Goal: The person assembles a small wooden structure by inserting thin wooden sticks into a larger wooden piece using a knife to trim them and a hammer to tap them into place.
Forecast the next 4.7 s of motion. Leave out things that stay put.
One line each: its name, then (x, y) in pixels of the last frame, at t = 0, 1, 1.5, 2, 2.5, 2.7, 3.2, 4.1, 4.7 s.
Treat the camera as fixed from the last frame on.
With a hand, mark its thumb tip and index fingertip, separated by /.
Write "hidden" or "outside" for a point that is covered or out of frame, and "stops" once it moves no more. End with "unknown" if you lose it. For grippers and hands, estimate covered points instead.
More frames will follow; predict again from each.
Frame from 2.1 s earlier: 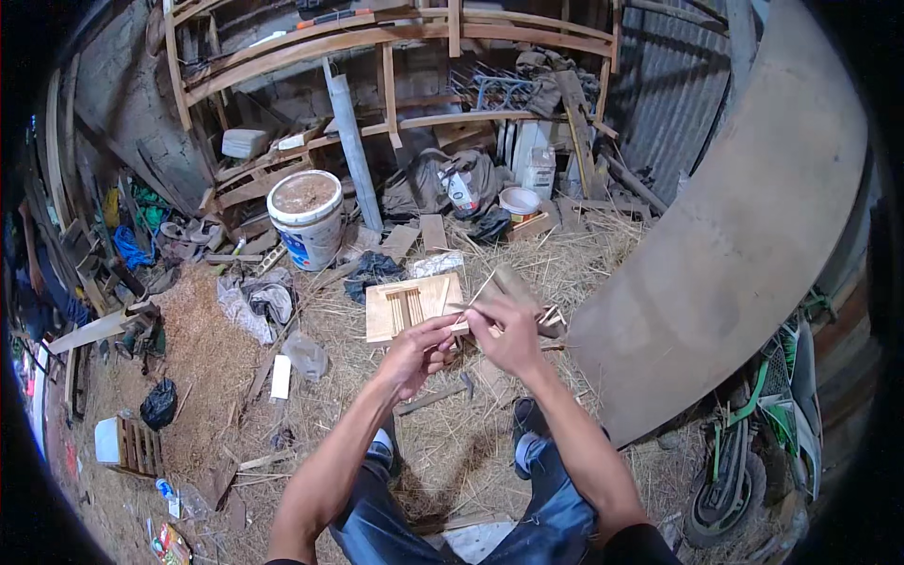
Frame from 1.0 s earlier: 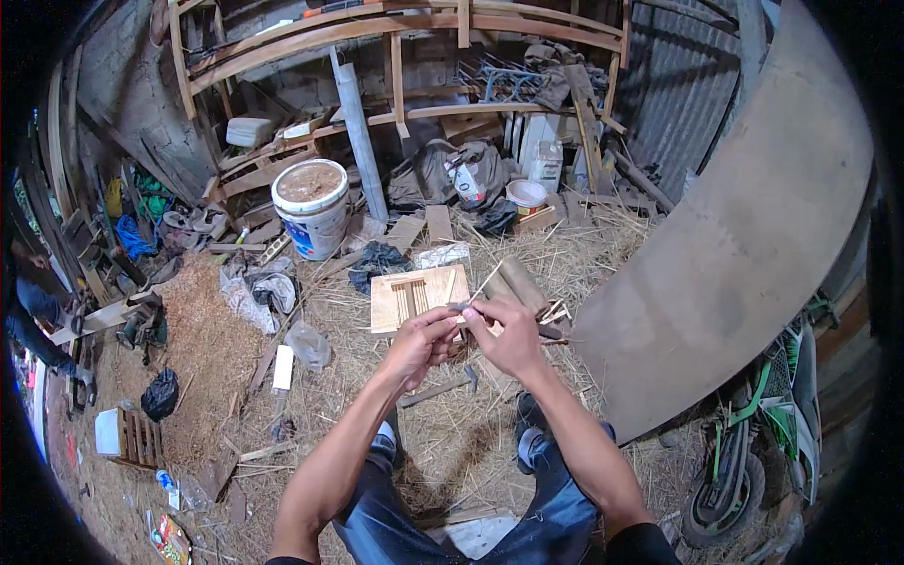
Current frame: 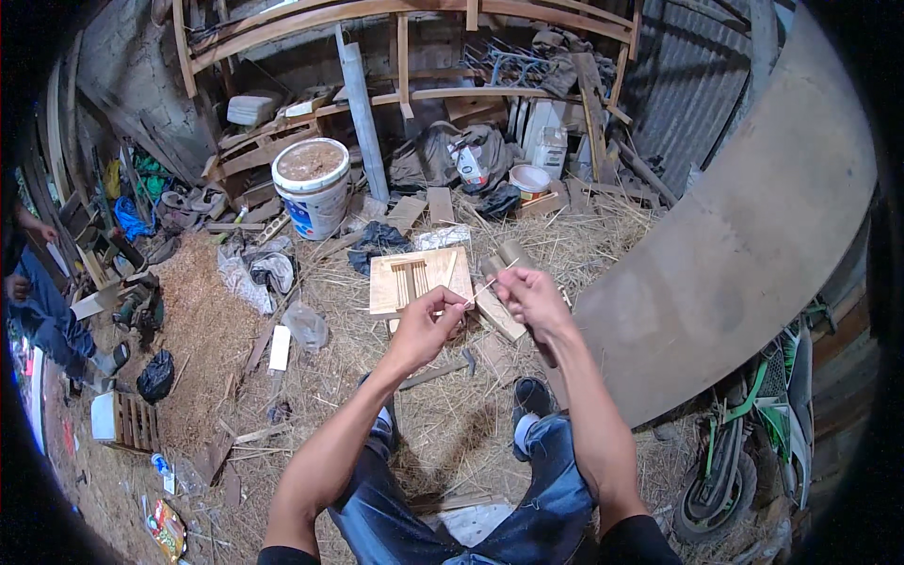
knife with dark handle: (511, 287) (525, 304) (477, 308) (555, 309) (517, 322) (563, 306) (522, 309) (563, 305) (556, 308)
right hand: (500, 273)/(492, 284) (522, 262)/(513, 274) (471, 294)/(468, 305) (536, 261)/(528, 267) (498, 274)/(492, 285) (552, 256)/(542, 259) (502, 273)/(496, 285) (553, 254)/(543, 257) (544, 254)/(532, 259)

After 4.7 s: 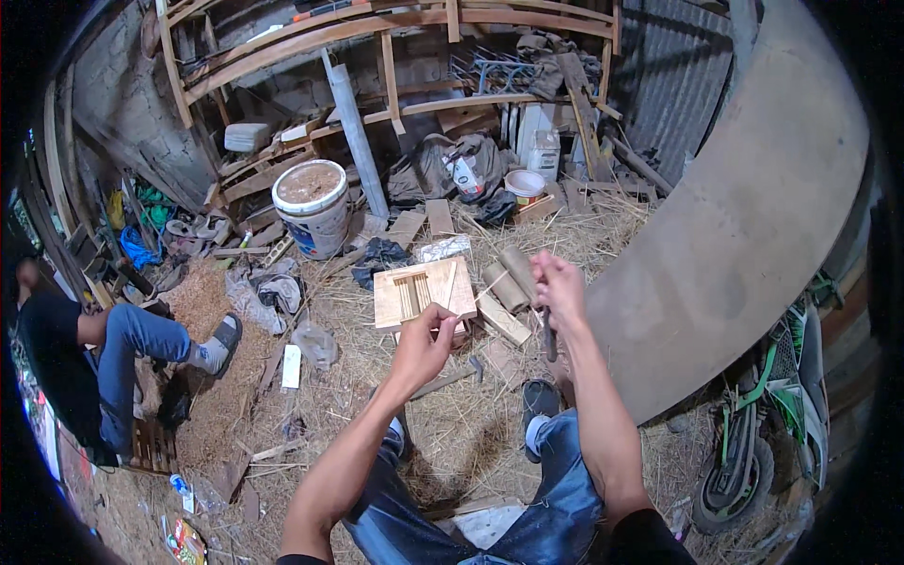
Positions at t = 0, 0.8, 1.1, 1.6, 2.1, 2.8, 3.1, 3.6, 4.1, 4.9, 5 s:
knife with dark handle: (547, 309) (471, 318) (537, 313) (470, 316) (547, 308) (532, 314) (503, 324) (491, 338) (469, 332) (495, 324) (490, 327)
thin bamboo stick: (482, 294) (470, 289) (470, 294) (471, 288) (469, 290) (465, 290) (472, 295) (470, 290) (456, 318) stops
right hand: (530, 258)/(520, 264) (467, 300)/(460, 306) (524, 263)/(515, 270) (460, 298)/(454, 307) (533, 259)/(524, 264) (511, 273)/(502, 275) (488, 281)/(478, 288) (471, 296)/(462, 302) (465, 305)/(457, 306) (470, 289)/(471, 298) (464, 296)/(467, 306)

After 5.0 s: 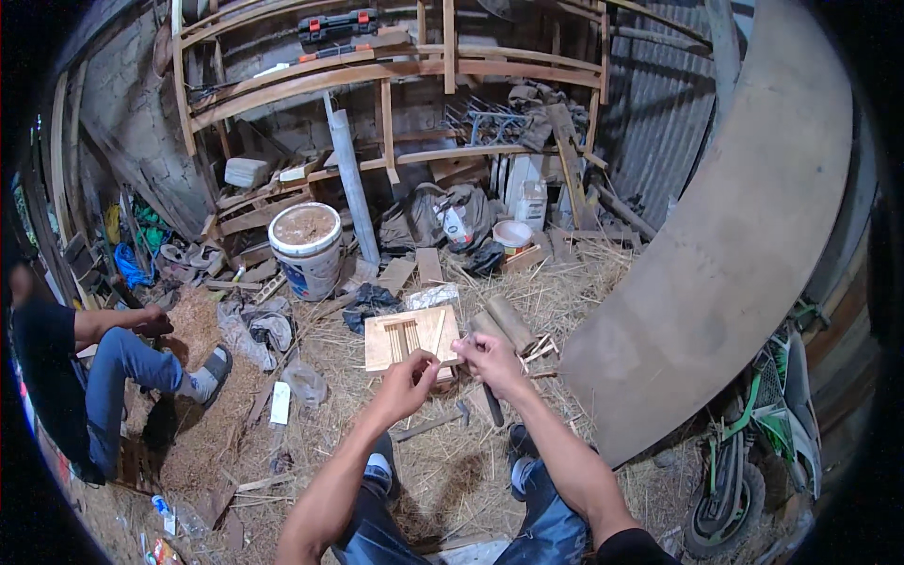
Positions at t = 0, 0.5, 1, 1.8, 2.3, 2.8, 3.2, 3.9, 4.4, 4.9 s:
knife with dark handle: (482, 373) (470, 346) (459, 355) (463, 359) (469, 353) (488, 343) (476, 355) (493, 326) (472, 345) (476, 338)
thin bamboo stick: (448, 363) (434, 349) (445, 363) (452, 366) (451, 364) (456, 361) (459, 367) (460, 361) stops
left hand: (435, 366)/(433, 365) (437, 353)/(446, 338) (446, 364)/(454, 348) (452, 369)/(459, 349) (451, 367)/(460, 349) (453, 367)/(463, 342) (458, 370)/(468, 351) (463, 368)/(469, 341) stops
right hand: (457, 344)/(460, 353) (471, 341)/(464, 332) (462, 359)/(458, 334) (466, 363)/(462, 338) (468, 357)/(463, 334) (484, 346)/(483, 318) (470, 357)/(467, 330) (489, 328)/(484, 317) (468, 349)/(466, 322) (474, 342)/(471, 325)

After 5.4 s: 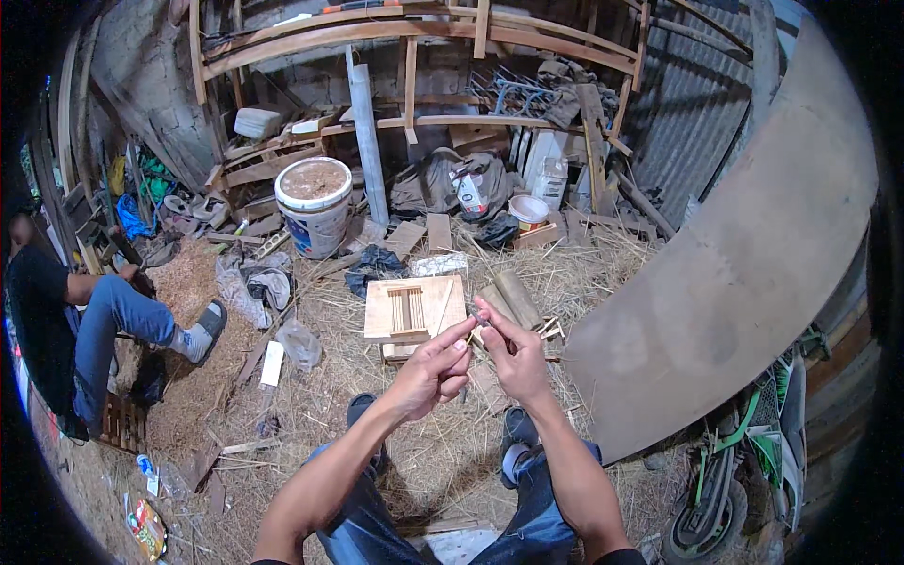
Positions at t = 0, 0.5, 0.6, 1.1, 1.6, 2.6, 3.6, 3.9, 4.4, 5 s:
knife with dark handle: (487, 322) (507, 320) (498, 338) (494, 336) (503, 340) (492, 338) (518, 341) (521, 338) (489, 354) (501, 355)
thin bamboo stick: (466, 340) (428, 345) (426, 356) (446, 330) (487, 328) (479, 319) (503, 304) (510, 281) (473, 304) (485, 308)
small wooden frame with rods: (405, 309) (405, 309) (405, 309) (405, 309) (407, 303) (430, 267) (466, 280) (456, 272) (414, 309) (462, 324)
left hand: (464, 342)/(474, 318) (434, 316)/(445, 314) (425, 304)/(433, 304) (447, 308)/(447, 311) (400, 343)/(406, 333) (399, 309)/(401, 301) (387, 272)/(397, 262) (389, 283)/(394, 264) (406, 307)/(410, 299) (453, 334)/(454, 322)
right hand: (484, 328)/(482, 301) (486, 315)/(481, 321) (470, 326)/(468, 336) (467, 332)/(464, 331) (476, 328)/(472, 327) (465, 313)/(457, 315) (497, 309)/(487, 310) (499, 304)/(491, 306) (464, 323)/(455, 324) (480, 316)/(475, 314)

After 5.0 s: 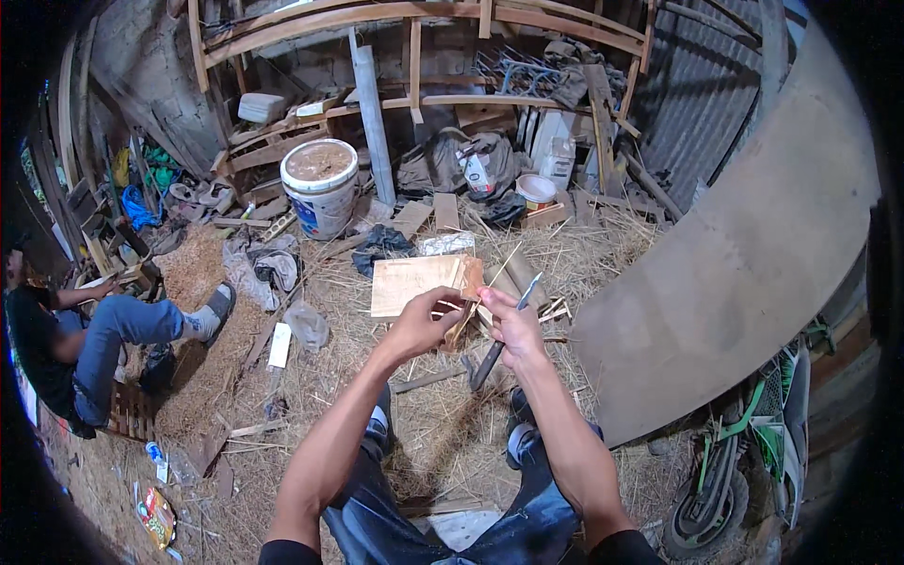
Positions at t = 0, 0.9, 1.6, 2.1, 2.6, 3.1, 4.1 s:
knife with dark handle: (506, 333) (561, 303) (545, 322) (544, 318) (547, 316) stops
thin bamboo stick: (490, 285) (536, 274) (547, 289) (550, 288) (551, 286) (551, 281) (549, 276)
small wooden frame with rods: (463, 299) (467, 307) (472, 313) (473, 310) (473, 311) stops
right hand: (485, 294)/(480, 292) (533, 273)/(535, 270) (516, 293)/(513, 290) (519, 289)/(514, 287) (520, 289)/(515, 287) (520, 286)/(517, 285) (511, 289)/(508, 288)

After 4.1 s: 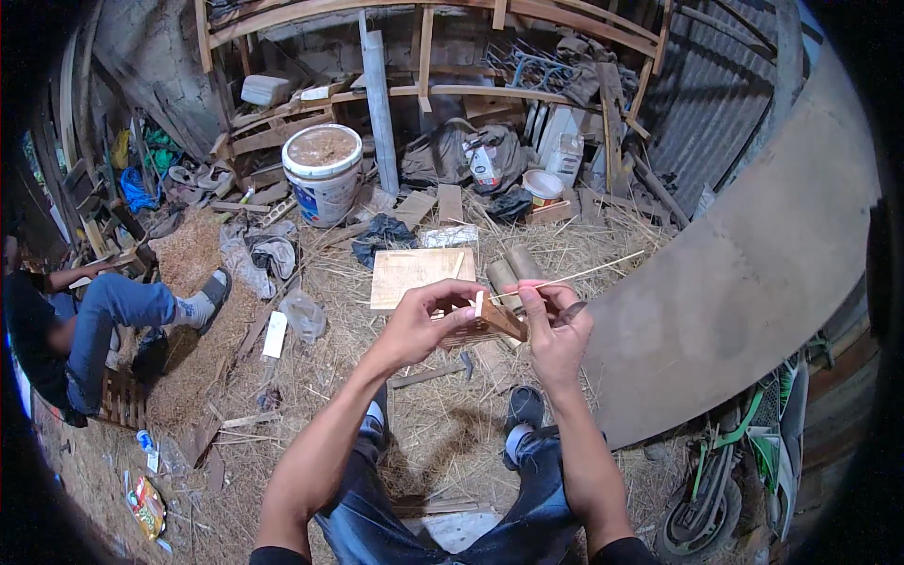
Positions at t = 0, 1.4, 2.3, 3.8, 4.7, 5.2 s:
knife with dark handle: (568, 314) (546, 296) (510, 316) (529, 276) (494, 309) (515, 317)
thin bamboo stick: (568, 277) (533, 279) (483, 304) (461, 299) (500, 284) (502, 286)
small wooden frame with rods: (484, 318) (494, 307) (423, 308) (413, 280) stops
left hand: (475, 316)/(482, 293) (490, 315)/(489, 292) (409, 272)/(402, 275) (455, 306)/(455, 300) (471, 310)/(471, 309) (473, 310)/(473, 311)
right hand: (527, 289)/(524, 288) (514, 279)/(512, 286) (484, 306)/(487, 305) (520, 273)/(524, 276) (488, 297)/(484, 297) (502, 290)/(499, 295)

